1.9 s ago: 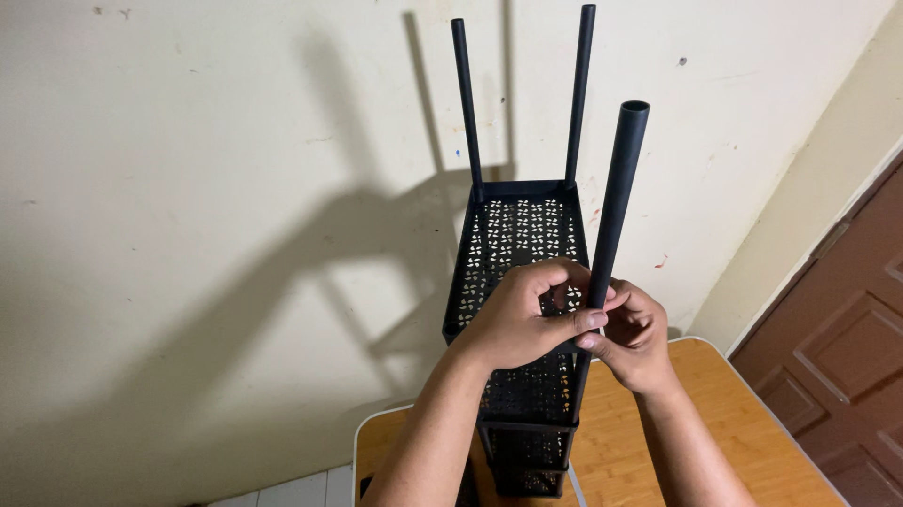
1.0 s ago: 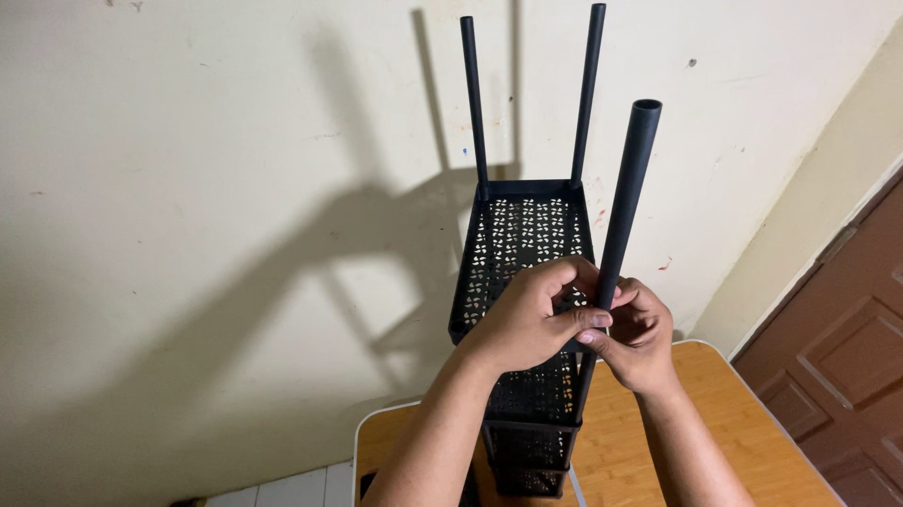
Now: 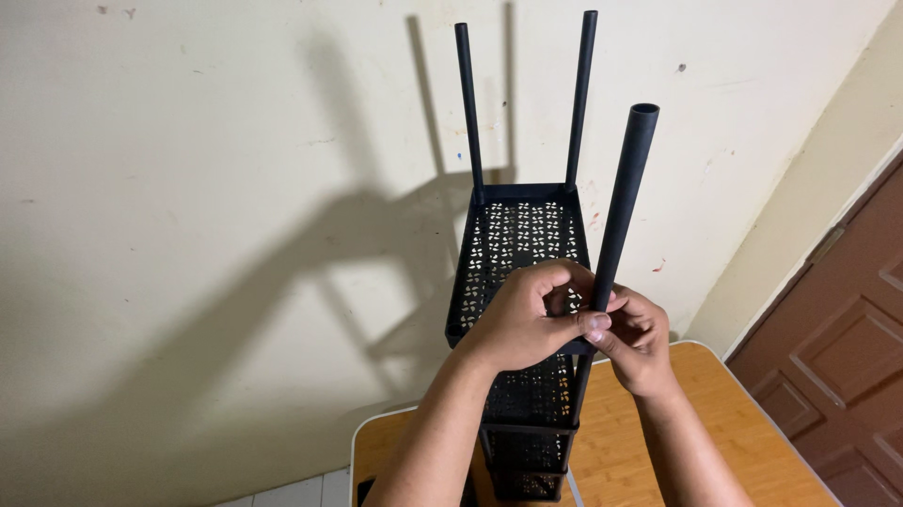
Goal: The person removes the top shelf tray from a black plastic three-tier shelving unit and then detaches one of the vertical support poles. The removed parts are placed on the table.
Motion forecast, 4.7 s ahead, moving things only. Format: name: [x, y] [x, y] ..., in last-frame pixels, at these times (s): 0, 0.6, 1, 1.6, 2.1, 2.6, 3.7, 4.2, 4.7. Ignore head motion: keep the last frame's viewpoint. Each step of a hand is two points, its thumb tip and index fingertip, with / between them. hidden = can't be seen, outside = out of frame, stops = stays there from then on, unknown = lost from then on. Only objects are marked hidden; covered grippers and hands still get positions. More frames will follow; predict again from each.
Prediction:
left hand: [605, 326]/[599, 306] [603, 316]/[607, 297] [604, 324]/[611, 301] [608, 317]/[605, 297] [608, 321]/[617, 306] [611, 324]/[602, 303] [613, 329]/[597, 311] [606, 327]/[600, 304] [601, 323]/[610, 297]

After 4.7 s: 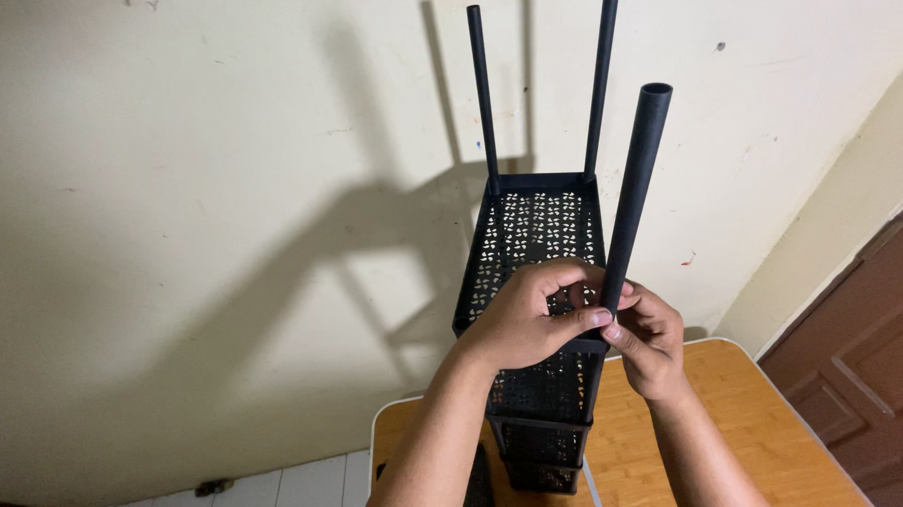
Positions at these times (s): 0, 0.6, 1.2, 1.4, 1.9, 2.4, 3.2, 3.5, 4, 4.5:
right hand: [606, 326]/[607, 316] [605, 327]/[607, 315] [598, 329]/[608, 313] [597, 327]/[607, 314] [593, 331]/[606, 317] [595, 330]/[605, 320] [605, 330]/[597, 319] [612, 330]/[595, 322] [597, 334]/[592, 317] [590, 333]/[597, 322]

